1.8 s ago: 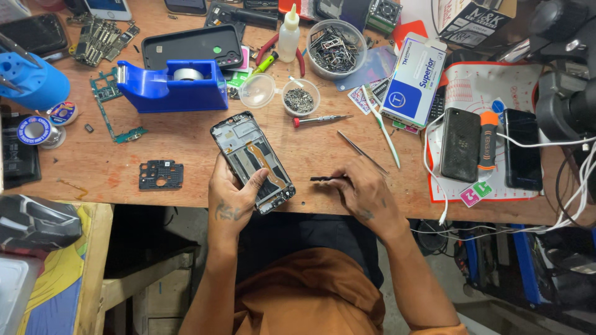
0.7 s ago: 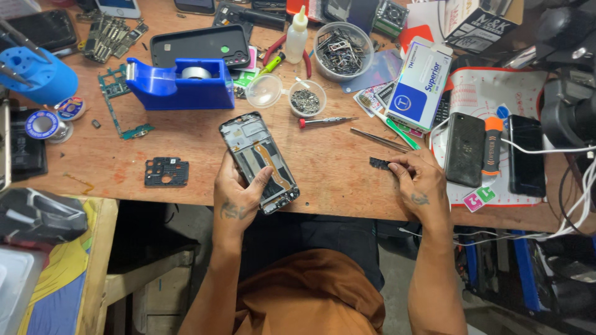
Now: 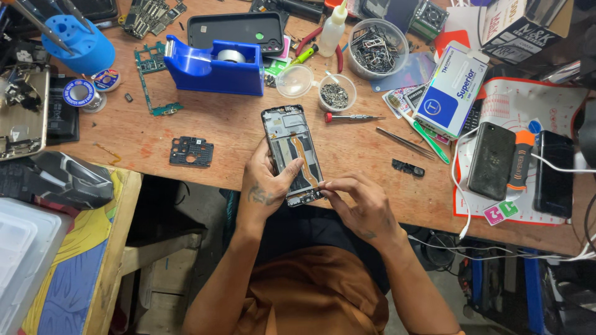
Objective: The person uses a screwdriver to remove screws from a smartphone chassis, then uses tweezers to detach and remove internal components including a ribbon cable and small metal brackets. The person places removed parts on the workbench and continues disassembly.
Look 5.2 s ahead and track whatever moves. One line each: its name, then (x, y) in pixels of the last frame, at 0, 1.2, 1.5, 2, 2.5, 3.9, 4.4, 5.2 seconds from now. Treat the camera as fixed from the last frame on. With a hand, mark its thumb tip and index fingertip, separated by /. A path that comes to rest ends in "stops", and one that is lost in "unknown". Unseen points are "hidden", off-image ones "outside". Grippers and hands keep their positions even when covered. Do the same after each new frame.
right hand: (323, 192)/(328, 183) (320, 205)/(317, 195) (320, 199)/(320, 187) (323, 199)/(327, 185) (311, 208)/(310, 198) (311, 204)/(317, 204) (322, 201)/(330, 183) (306, 208)/(306, 186)

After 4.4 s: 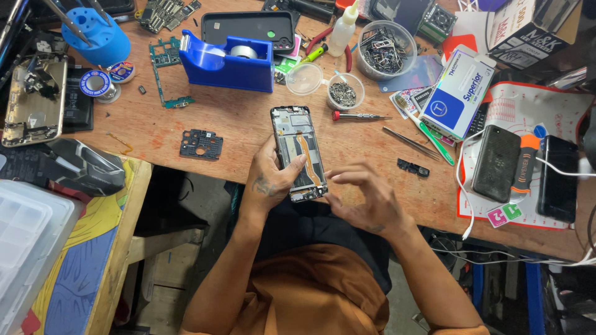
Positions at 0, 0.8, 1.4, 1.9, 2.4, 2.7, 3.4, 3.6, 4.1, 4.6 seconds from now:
right hand: (327, 195)/(335, 178) (311, 203)/(311, 180) (311, 204)/(303, 190) (312, 202)/(343, 175) (308, 209)/(314, 186) (307, 206)/(306, 189) (307, 201)/(306, 186) stops

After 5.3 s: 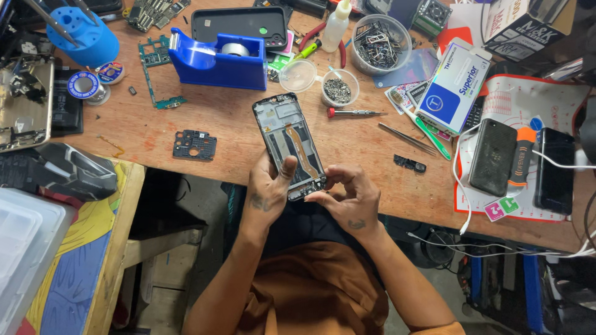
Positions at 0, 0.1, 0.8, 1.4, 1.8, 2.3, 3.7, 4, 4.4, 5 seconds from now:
smartphone chassis with orange ribbon cable: (291, 146) (294, 142) (298, 145) (299, 143) (300, 143) (300, 144) stops
metal tweezers: (407, 139) (407, 139) (400, 136) (412, 144) (383, 178) (369, 180) (367, 160) (369, 165) (365, 163) (362, 165)
left hand: (295, 159)/(299, 151) (307, 182)/(307, 162) (309, 187)/(312, 167) (306, 190)/(312, 165) (307, 191)/(312, 166) (308, 190)/(313, 168) (300, 191)/(314, 169) stops
right hand: (309, 198)/(330, 169) (315, 194)/(334, 165) (389, 144)/(394, 132) (400, 147)/(406, 143) (363, 181)/(368, 175) (355, 181)/(359, 175) (357, 166)/(358, 162) (356, 174)/(361, 168) (360, 168)/(358, 162) (358, 169)/(354, 163)

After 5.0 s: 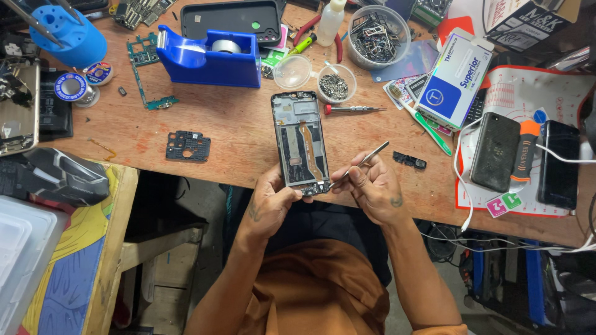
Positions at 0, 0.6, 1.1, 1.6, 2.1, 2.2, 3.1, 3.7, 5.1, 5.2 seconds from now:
smartphone chassis with orange ribbon cable: (301, 144) (298, 146) (299, 145) (301, 147) (300, 145) (300, 145) (298, 143) (297, 140) (289, 134) (288, 135)
metal tweezers: (360, 164) (364, 160) (369, 141) (373, 144) stops
small charging port circuit board: hidden hidden hidden (321, 188) (324, 186) (324, 185) (332, 186) (336, 190) (334, 175) (333, 174)
left hand: (297, 191)/(311, 168) (307, 191)/(308, 161) (311, 194)/(311, 164) (311, 196)/(313, 167) (310, 192)/(312, 168) (310, 191)/(312, 166) (306, 193)/(308, 167) (309, 192)/(308, 168) (309, 180)/(308, 165) (307, 181)/(307, 165)
right hand: (356, 168)/(352, 162) (363, 161)/(360, 153) (365, 149)/(372, 135) (328, 194)/(329, 179) (337, 180)/(338, 175) (339, 180)/(340, 175) (344, 188)/(345, 181) (343, 190)/(340, 184) (338, 178)/(341, 167) (337, 178)/(341, 166)

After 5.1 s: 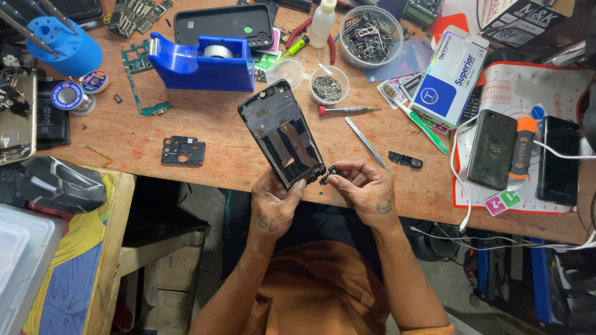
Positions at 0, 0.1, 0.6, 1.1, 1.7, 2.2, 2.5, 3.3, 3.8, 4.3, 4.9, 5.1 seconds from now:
smartphone chassis with orange ribbon cable: (282, 135) (281, 136) (277, 144) (269, 132) (277, 131) (281, 132) (286, 137) (286, 139) (288, 143) (288, 140) (285, 151) (282, 155)
small charging port circuit board: (329, 175) (328, 174) (325, 174) (333, 171) (394, 140) (395, 138) (398, 139) (396, 138) (392, 138) stops
left hand: (303, 181)/(302, 165) (302, 181)/(301, 166) (303, 182)/(303, 166) (290, 178)/(288, 162) (291, 180)/(289, 156) (295, 178)/(295, 160) (295, 182)/(293, 155) (296, 184)/(295, 161) (288, 178)/(297, 168) (296, 187)/(297, 161) (293, 174)/(294, 157) (286, 164)/(290, 157)
right hand: (332, 178)/(336, 167) (332, 178)/(335, 166) (331, 176)/(335, 165) (338, 177)/(346, 165) (398, 146)/(400, 133) (398, 143)/(398, 133) (405, 140)/(400, 138) (400, 141)/(403, 134) (398, 142)/(406, 130) (332, 183)/(338, 171) (315, 190)/(322, 178) (316, 190)/(322, 179)

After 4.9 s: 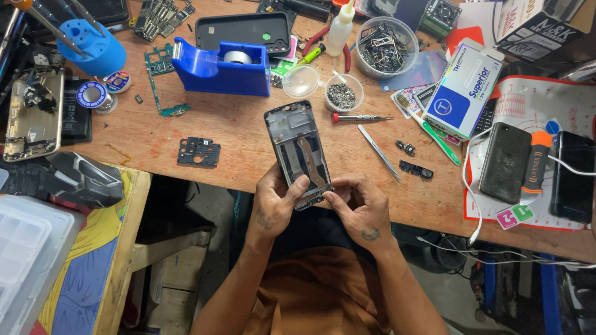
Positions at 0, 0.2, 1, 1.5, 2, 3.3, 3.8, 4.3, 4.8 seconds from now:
smartphone chassis with orange ribbon cable: (298, 154) (295, 159) (295, 154) (295, 156) (300, 158) (322, 147) (327, 145) (309, 147) (313, 153)
left hand: (306, 177)/(307, 162) (300, 168)/(302, 161) (288, 167)/(299, 151) (289, 170)/(299, 152) (293, 175)/(305, 163) (320, 169)/(312, 136) (325, 168)/(317, 137) (271, 148)/(250, 131) (267, 149)/(263, 128)
right hand: (326, 194)/(334, 183) (327, 195)/(334, 184) (325, 203)/(333, 187) (339, 190)/(340, 187) (346, 182)/(345, 180) (317, 196)/(324, 169) (325, 191)/(328, 171) (339, 188)/(332, 167) (341, 194)/(333, 172)

